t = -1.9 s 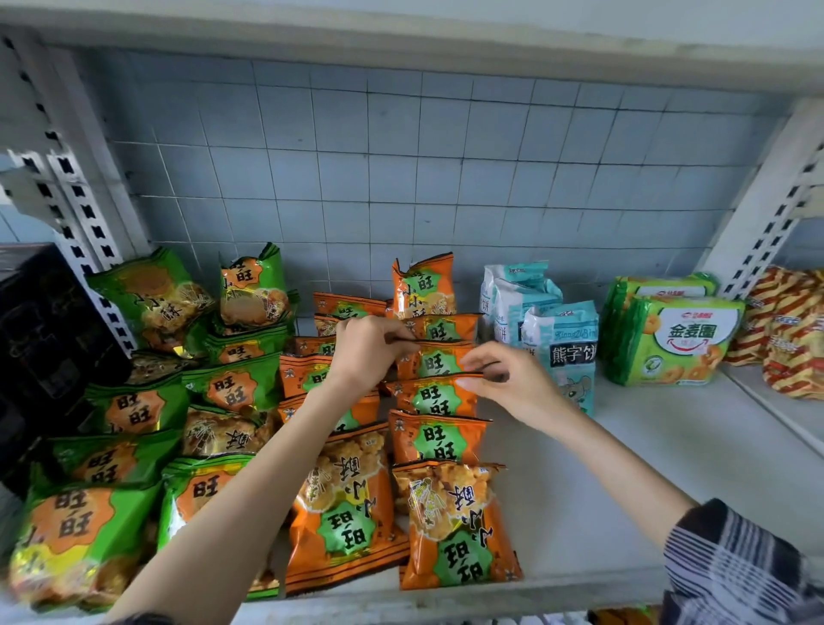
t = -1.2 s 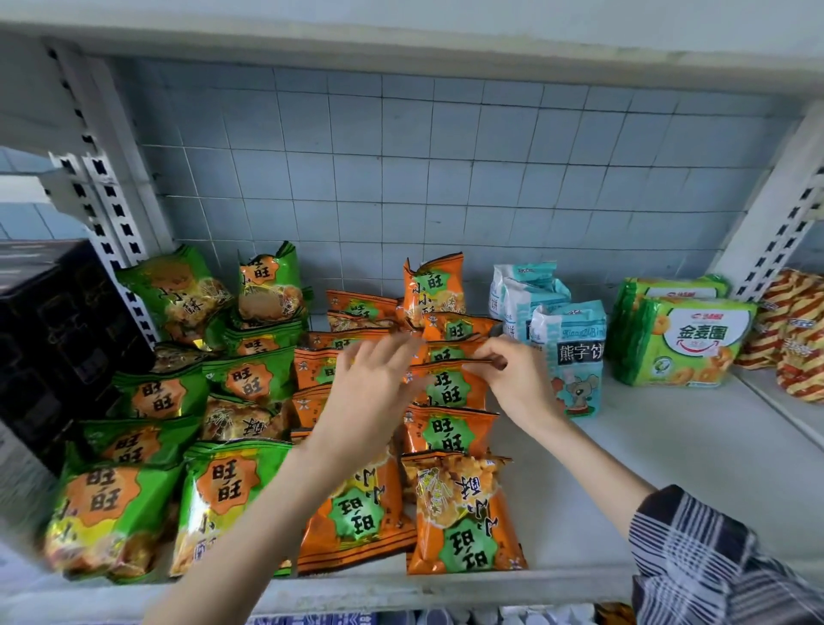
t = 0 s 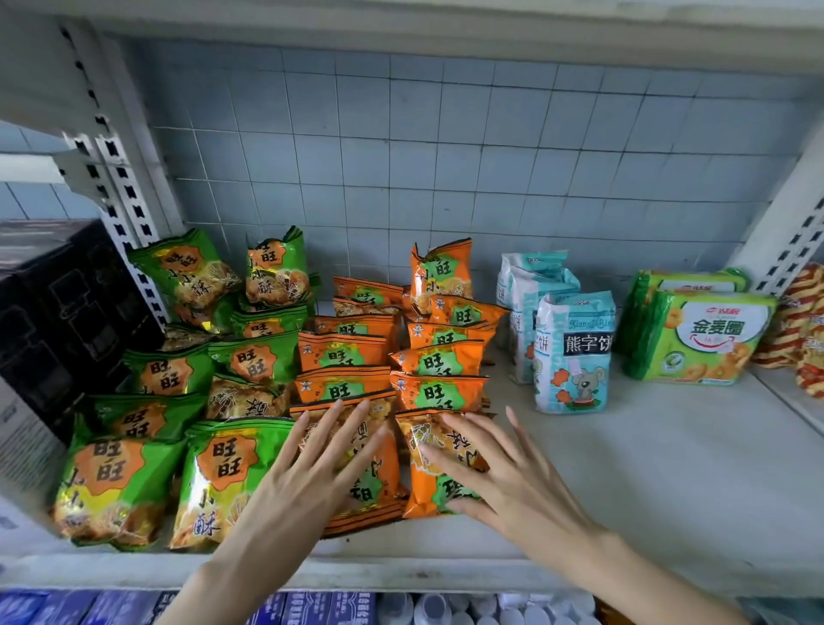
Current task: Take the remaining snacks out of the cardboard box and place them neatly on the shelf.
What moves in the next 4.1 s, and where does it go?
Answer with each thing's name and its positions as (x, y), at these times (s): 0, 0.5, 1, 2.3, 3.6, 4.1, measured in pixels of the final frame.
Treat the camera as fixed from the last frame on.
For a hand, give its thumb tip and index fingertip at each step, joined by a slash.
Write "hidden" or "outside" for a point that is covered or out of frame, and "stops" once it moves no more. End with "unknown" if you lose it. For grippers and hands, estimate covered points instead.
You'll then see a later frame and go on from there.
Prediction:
orange snack bag: (440, 272) (440, 272) (439, 271) (458, 276) (367, 489) (355, 473)
orange snack bag: (350, 464) (354, 430) (349, 422) (350, 431) (322, 400) (322, 400)
left hand: (344, 521)/(375, 425) (323, 497)/(383, 409) (397, 493)/(402, 426) (330, 486)/(385, 417) (358, 518)/(384, 488) (359, 511)/(382, 474)
right hand: (449, 506)/(428, 442) (445, 445)/(434, 415) (440, 266)/(450, 233) (449, 286)/(480, 240) (378, 441)/(375, 439) (357, 416)/(363, 418)

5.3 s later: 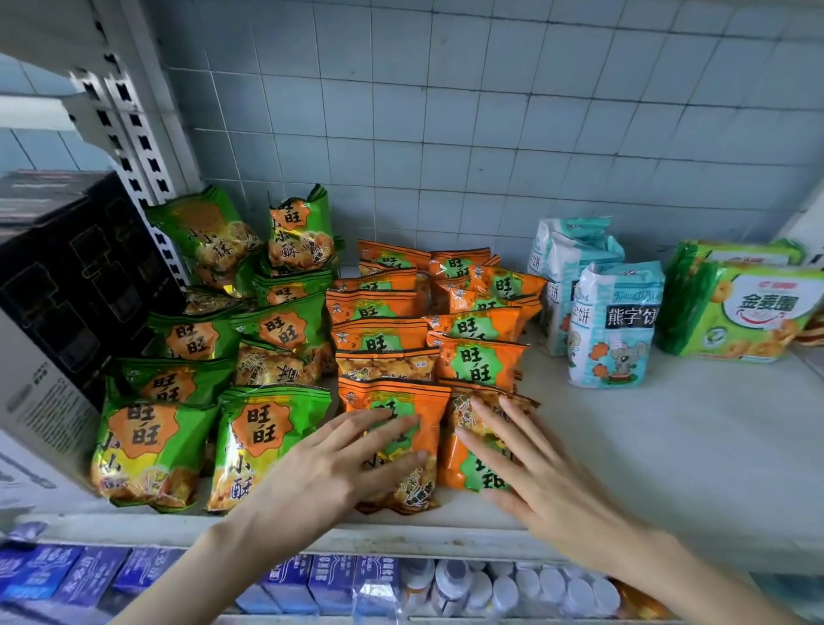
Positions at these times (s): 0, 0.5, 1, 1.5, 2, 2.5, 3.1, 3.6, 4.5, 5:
orange snack bag: (393, 441) (391, 438) (391, 442) (395, 446) (382, 458) (382, 458) (382, 458) (382, 458) (387, 444) (385, 435)
orange snack bag: (483, 438) (487, 427) (500, 426) (517, 433) (504, 392) (486, 379) (468, 394) (495, 414) (500, 404) (502, 384)
left hand: (373, 480)/(420, 451) (362, 489)/(416, 445) (394, 476)/(417, 449) (422, 452)/(431, 441) (462, 414)/(447, 361) (470, 384)/(453, 313) (452, 372)/(451, 357) (465, 385)/(465, 368) (400, 500)/(418, 461) (392, 484)/(418, 452)
right hand: (483, 486)/(461, 423) (479, 448)/(457, 392) (480, 445)/(463, 365) (500, 406)/(477, 351) (530, 350)/(521, 331) (509, 376)/(501, 342) (509, 393)/(504, 342) (498, 398)/(478, 359) (487, 476)/(486, 378) (480, 440)/(493, 363)

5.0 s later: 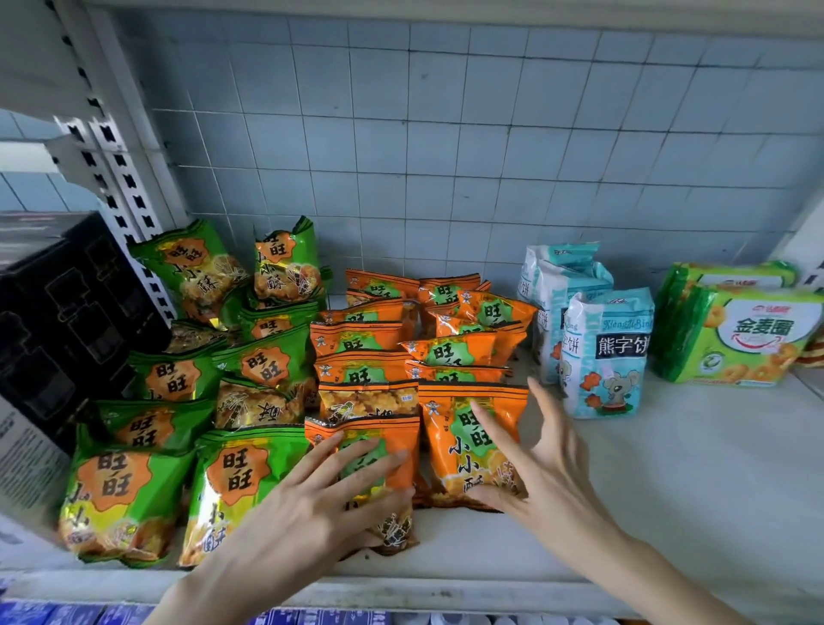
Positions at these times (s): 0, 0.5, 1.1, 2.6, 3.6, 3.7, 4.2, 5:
orange snack bag: (471, 442) (470, 418) stops
orange snack bag: (496, 311) (496, 311) (489, 294) (494, 498) stops
orange snack bag: (483, 331) (483, 331) (483, 331) (483, 331) (457, 308) (459, 300) (451, 318) (451, 318)
left hand: (375, 530)/(403, 493) (375, 503)/(401, 489) (377, 508)/(401, 495) (372, 522)/(398, 489) (377, 523)/(402, 491) (379, 524)/(401, 491) (368, 546)/(402, 494) (371, 549)/(410, 498)
right hand: (466, 481)/(480, 397) (480, 379)/(478, 322) (498, 269)/(508, 279) (476, 526)/(457, 466) (463, 281)/(463, 278) (464, 271)/(463, 270) (443, 294)/(441, 291) (463, 290)/(458, 290)

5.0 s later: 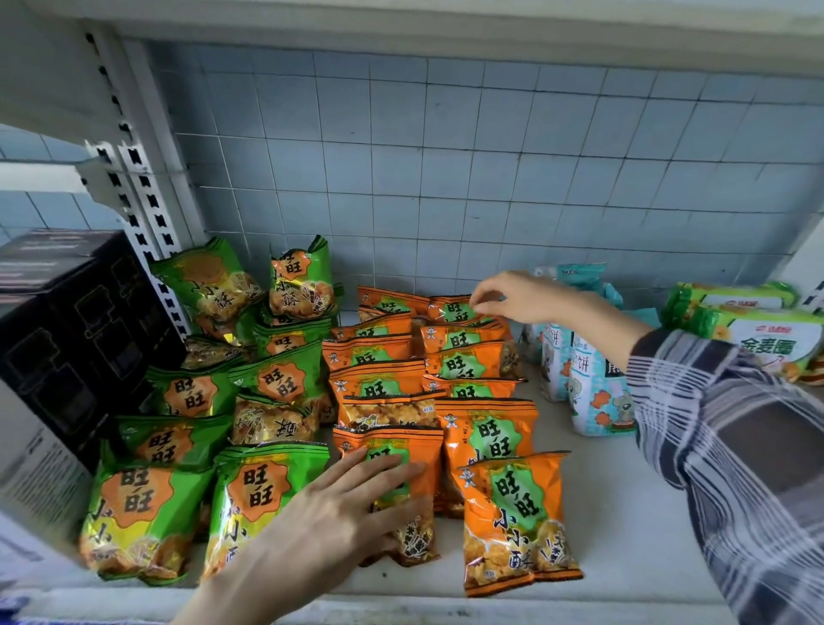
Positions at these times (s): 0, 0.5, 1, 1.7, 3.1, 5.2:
orange snack bag: (518, 519) (518, 519) (518, 519) (509, 529) (463, 524) (463, 524)
green snack bag: (301, 282) (301, 282) (301, 282) (301, 282) (295, 280) (249, 514)
left hand: (389, 568)/(427, 516) (395, 545)/(429, 500) (394, 528)/(421, 503) (368, 531)/(407, 506) (169, 526)/(204, 475) unknown
right hand: (474, 309)/(469, 308) (467, 321)/(469, 316) (453, 316)/(457, 311) (512, 556)/(482, 523) (294, 307)/(298, 249) (234, 553)/(217, 480)

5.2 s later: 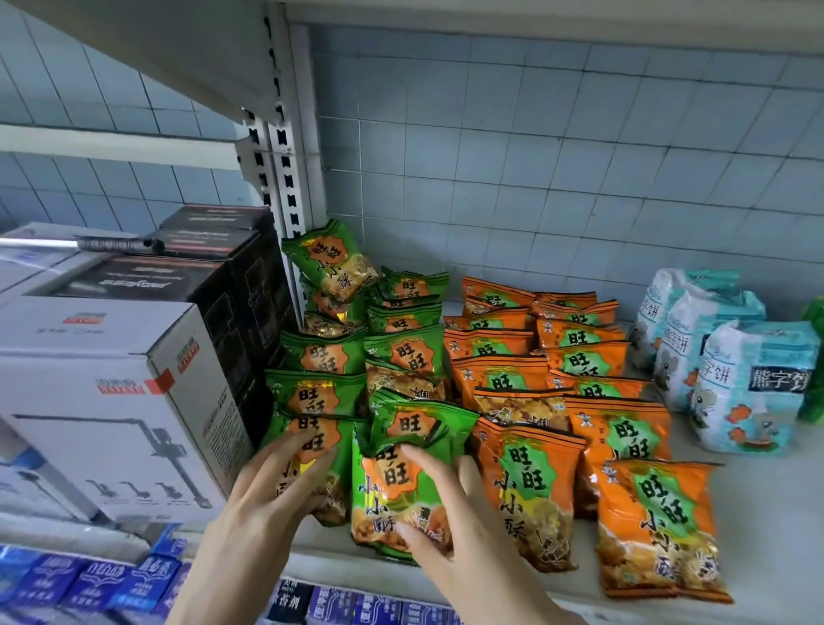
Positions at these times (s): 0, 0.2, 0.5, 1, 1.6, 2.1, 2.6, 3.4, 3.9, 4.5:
green snack bag: (331, 259) (331, 259) (331, 259) (331, 259) (331, 259) (331, 259) (332, 261) (327, 256) (371, 286) (360, 497)
right hand: (387, 525)/(391, 453) (382, 530)/(396, 454) (400, 545)/(400, 456) (396, 463)/(393, 443) (403, 416)/(405, 419) (399, 429)/(410, 419) (356, 286)/(349, 246) (328, 286)/(329, 224) (352, 313)/(376, 235) (336, 552)/(377, 432)

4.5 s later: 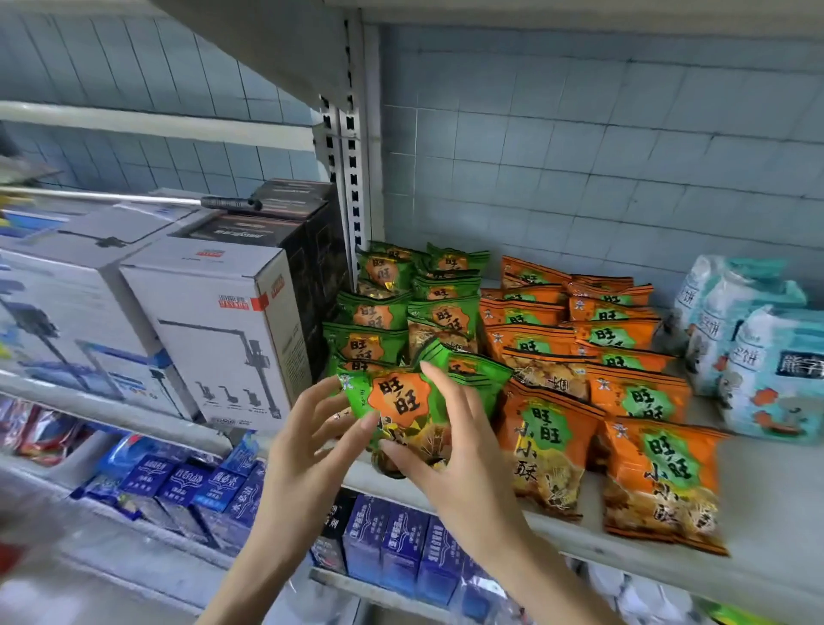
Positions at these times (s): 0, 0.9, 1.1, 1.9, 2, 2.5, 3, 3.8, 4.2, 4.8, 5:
green snack bag: (398, 412) (361, 405) (364, 408) (361, 398) (361, 398) (358, 396) (358, 394) (357, 387) stops
left hand: (380, 413)/(354, 378) (357, 447)/(364, 401) (339, 464)/(377, 408) (355, 451)/(382, 406) (356, 449)/(380, 412) (355, 443)/(378, 403) (327, 436)/(374, 401) (356, 433)/(370, 396) (362, 431)/(371, 394) (364, 422)/(370, 392) (363, 422)/(370, 394)
right hand: (377, 445)/(415, 358) (384, 457)/(385, 377) (424, 408)/(411, 372) (372, 299)/(364, 272) (375, 301)/(366, 275) (395, 294)/(373, 275) (372, 280)/(372, 257) (373, 291)/(374, 282) (428, 313)/(427, 301) (436, 305)/(445, 290) (429, 296)/(438, 276)

